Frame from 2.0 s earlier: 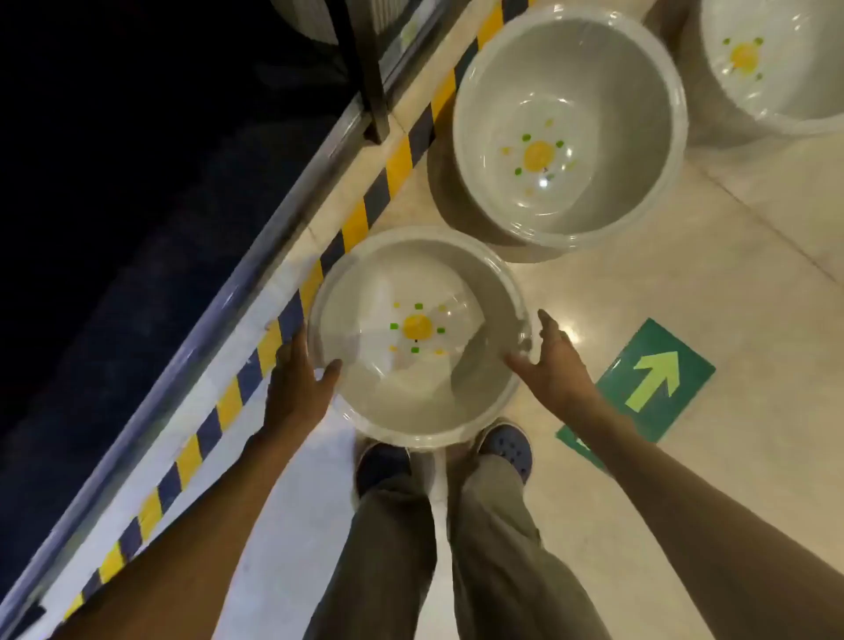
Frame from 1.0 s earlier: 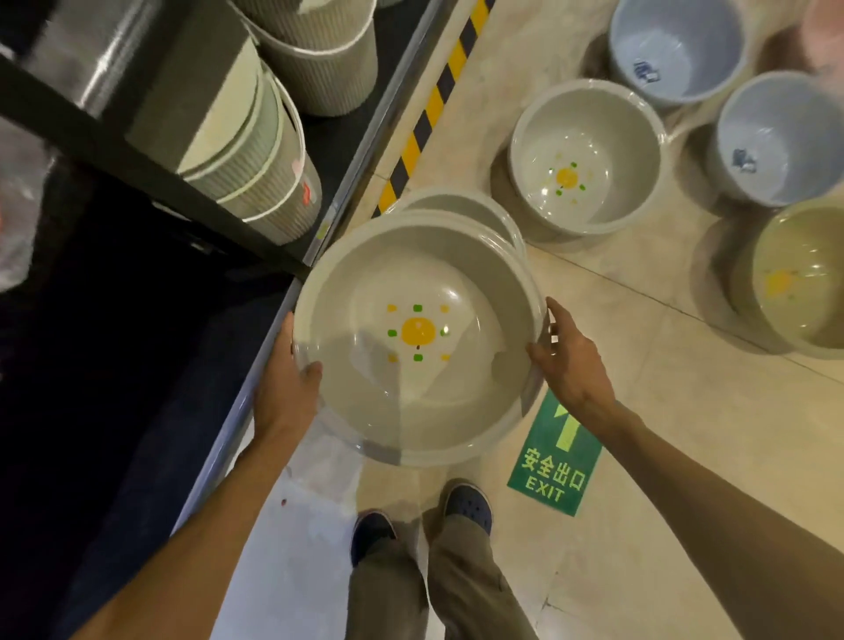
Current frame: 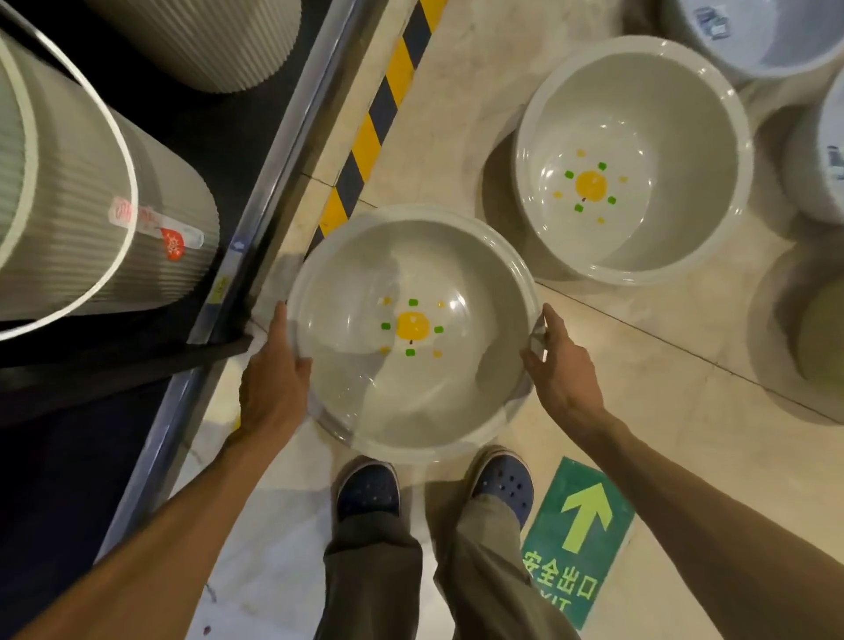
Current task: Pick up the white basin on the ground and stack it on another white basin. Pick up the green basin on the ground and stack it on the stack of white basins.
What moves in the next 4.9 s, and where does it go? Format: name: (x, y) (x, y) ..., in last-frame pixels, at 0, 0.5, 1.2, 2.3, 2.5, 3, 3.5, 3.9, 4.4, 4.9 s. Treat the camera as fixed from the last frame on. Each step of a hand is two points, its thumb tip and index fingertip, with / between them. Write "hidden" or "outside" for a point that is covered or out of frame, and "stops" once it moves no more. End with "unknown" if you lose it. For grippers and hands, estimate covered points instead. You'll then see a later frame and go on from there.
olive green basin with orange print: (826, 337) (826, 337) (826, 337) (826, 337) (826, 337) outside outside outside outside (504, 372)
left hand: (311, 356)/(284, 298) (391, 348)/(380, 265) unknown
right hand: (525, 348)/(544, 306) (575, 374)/(613, 301) outside outside outside outside outside outside outside (741, 268)/(690, 192)

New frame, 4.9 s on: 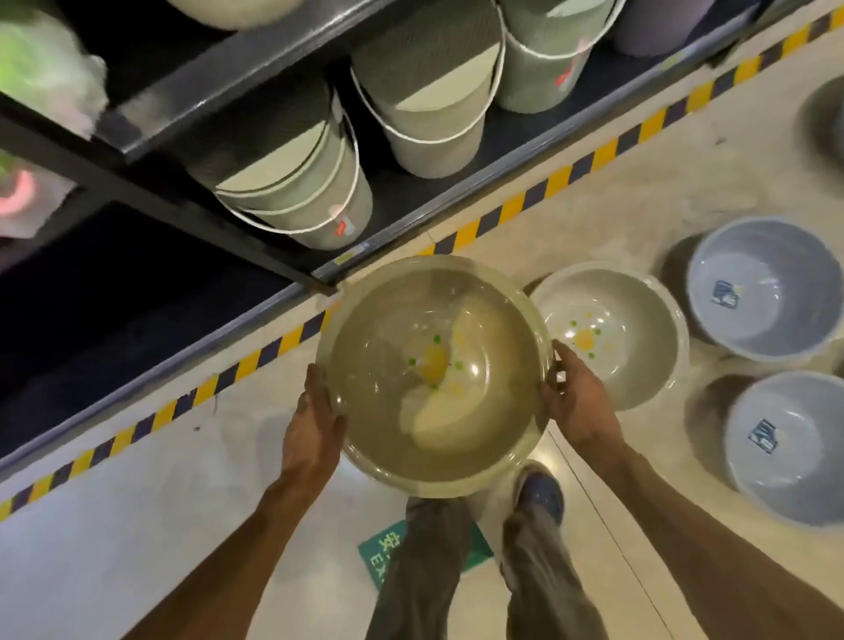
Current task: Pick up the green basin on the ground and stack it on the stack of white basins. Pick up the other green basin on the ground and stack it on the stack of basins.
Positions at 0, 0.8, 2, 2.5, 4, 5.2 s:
olive green basin with orange print: (435, 376) (417, 341) stops
left hand: (351, 404)/(321, 363) (361, 381)/(338, 352) (614, 484)/(624, 421) outside outside outside
right hand: (538, 383)/(541, 344) (491, 331)/(489, 315) (657, 524)/(722, 474) outside outside outside

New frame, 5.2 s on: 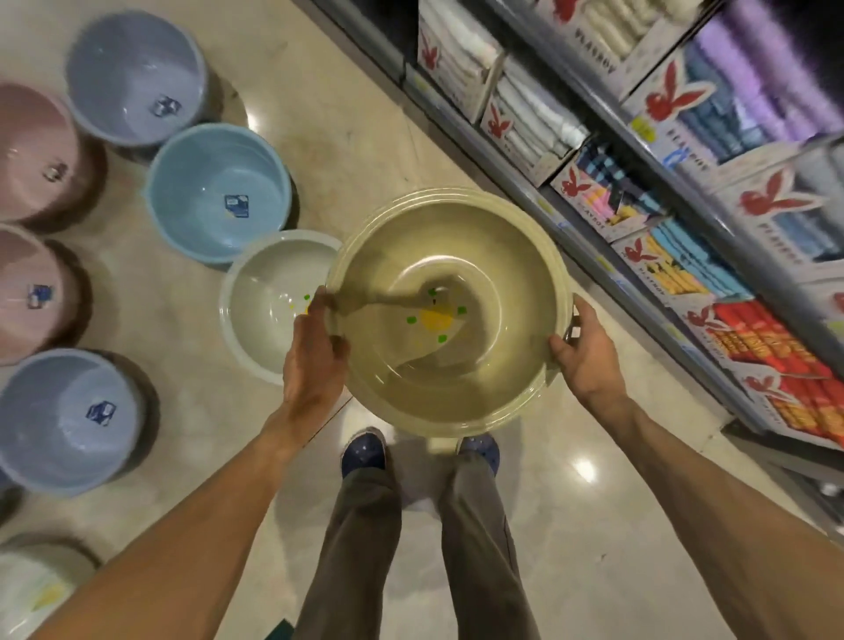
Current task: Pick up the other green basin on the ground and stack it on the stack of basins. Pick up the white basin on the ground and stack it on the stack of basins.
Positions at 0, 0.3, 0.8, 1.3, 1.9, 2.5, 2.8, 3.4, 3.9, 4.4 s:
olive green basin with orange print: (448, 313) (369, 302) outside hidden hidden outside outside outside outside outside
left hand: (337, 340)/(332, 288) (209, 344)/(181, 283) unknown
right hand: (547, 336)/(565, 294) (522, 303)/(545, 238) unknown

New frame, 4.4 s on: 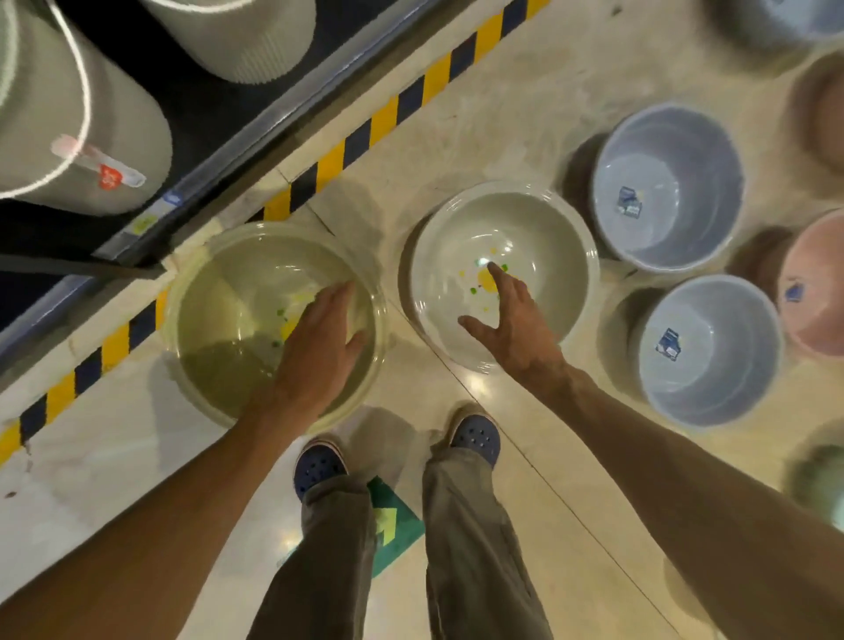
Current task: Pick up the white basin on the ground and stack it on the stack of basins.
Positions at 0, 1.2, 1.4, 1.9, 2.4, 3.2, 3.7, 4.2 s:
white basin with orange print: (504, 274) (512, 271) (522, 254) (389, 229) (275, 324) (282, 323) (282, 312) (282, 312)
left hand: (364, 334)/(353, 284) (432, 302)/(415, 243) (434, 288)/(411, 224) (280, 322)/(200, 253) (210, 427)/(138, 395) (230, 418)/(172, 391) (255, 354)/(204, 301) (532, 317)/(451, 161)
right hand: (462, 317)/(493, 265) (574, 329)/(595, 289) (601, 315)/(629, 269) (515, 263)/(561, 186) (377, 313)/(383, 253) (369, 316)/(371, 265) (379, 310)/(375, 240) (700, 325)/(736, 126)

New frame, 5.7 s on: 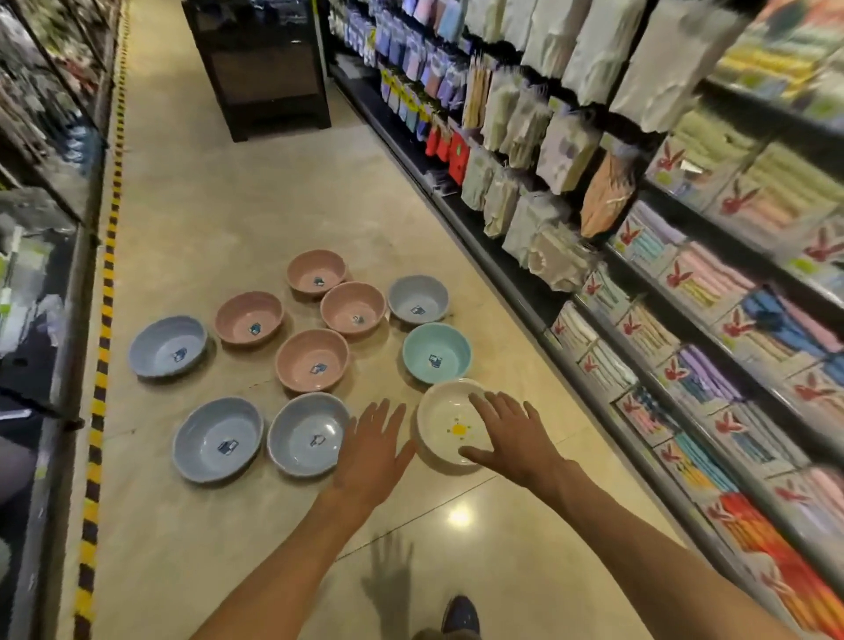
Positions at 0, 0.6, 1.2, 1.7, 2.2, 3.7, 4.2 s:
white basin with orange print: (456, 422) (456, 422) (456, 422) (461, 416) (457, 414) (300, 478) outside
left hand: (415, 440)/(400, 410) (458, 368)/(444, 352) (448, 372)/(435, 368) (435, 413)/(420, 403) (422, 422)/(412, 399) (282, 564)/(230, 573) outside
right hand: (460, 447)/(473, 392) (503, 377)/(514, 345) (487, 378)/(501, 367) (489, 411)/(503, 403) (493, 409)/(500, 393) (323, 416)/(305, 401) (197, 591)/(171, 561)

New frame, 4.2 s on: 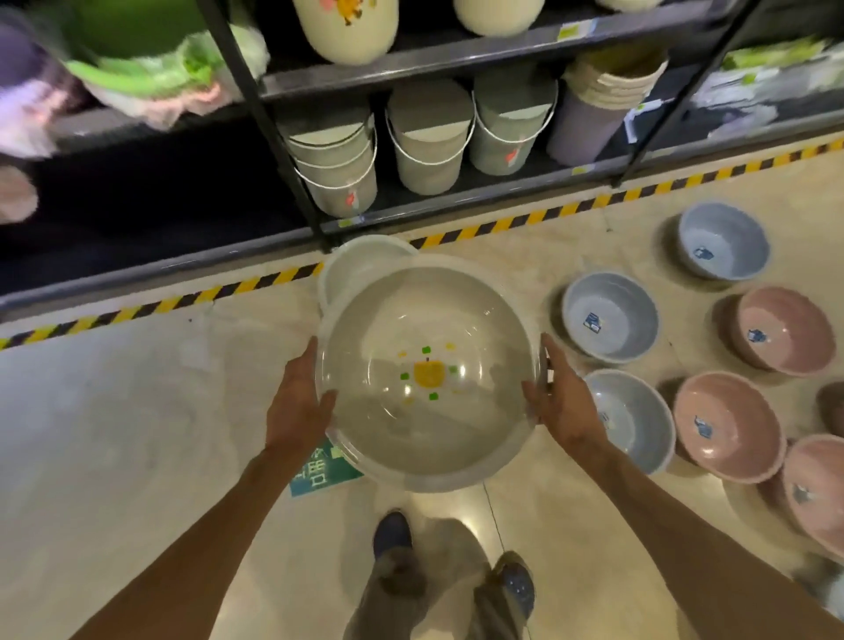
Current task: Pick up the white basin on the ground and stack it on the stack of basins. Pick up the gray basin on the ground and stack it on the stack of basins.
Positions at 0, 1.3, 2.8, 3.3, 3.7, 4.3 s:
white basin with orange print: (430, 372) (368, 268) (374, 280) stops
left hand: (342, 384)/(318, 336) (318, 285)/(307, 258) (373, 265)/(366, 245) (421, 222)/(414, 212) (476, 180)/(475, 163) (701, 215)/(692, 195)
right hand: (516, 373)/(545, 334) (417, 259)/(427, 239) (412, 273)/(419, 244) (453, 240)/(467, 206) (503, 220)/(543, 177) (703, 296)/(799, 258)

